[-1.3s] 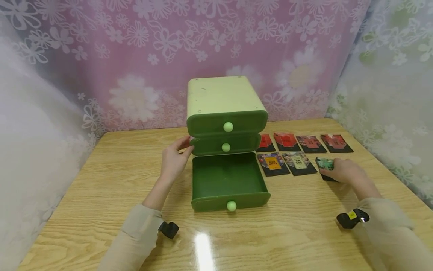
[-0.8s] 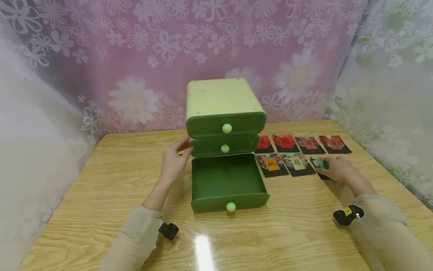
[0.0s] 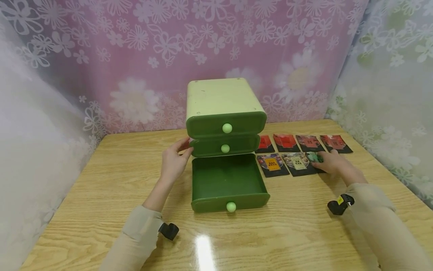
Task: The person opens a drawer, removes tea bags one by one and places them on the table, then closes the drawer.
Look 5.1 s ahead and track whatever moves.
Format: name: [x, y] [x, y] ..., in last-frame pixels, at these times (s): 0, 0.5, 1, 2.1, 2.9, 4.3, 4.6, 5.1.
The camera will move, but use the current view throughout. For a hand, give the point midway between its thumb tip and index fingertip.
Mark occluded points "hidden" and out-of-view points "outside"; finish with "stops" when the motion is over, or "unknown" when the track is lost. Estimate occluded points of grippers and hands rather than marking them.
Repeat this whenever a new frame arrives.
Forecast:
green drawer with round knob: [229, 185] [229, 185] [229, 185] [229, 185] [228, 185] [228, 178] [228, 176] [226, 173]
right hand: [319, 158] [318, 153] [306, 147] [253, 181] [233, 217] [229, 191] [229, 188] [230, 184]

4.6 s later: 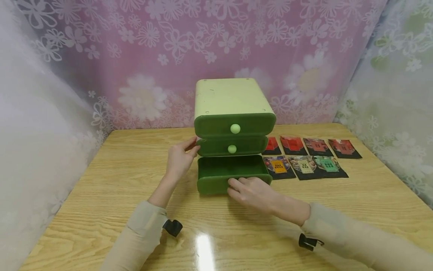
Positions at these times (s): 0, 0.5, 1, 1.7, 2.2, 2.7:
green drawer with round knob: [233, 177] [232, 174] [231, 172] [231, 168] [230, 166] [230, 163]
right hand: [235, 189] [236, 185] [234, 183] [234, 177] [233, 171] [233, 168]

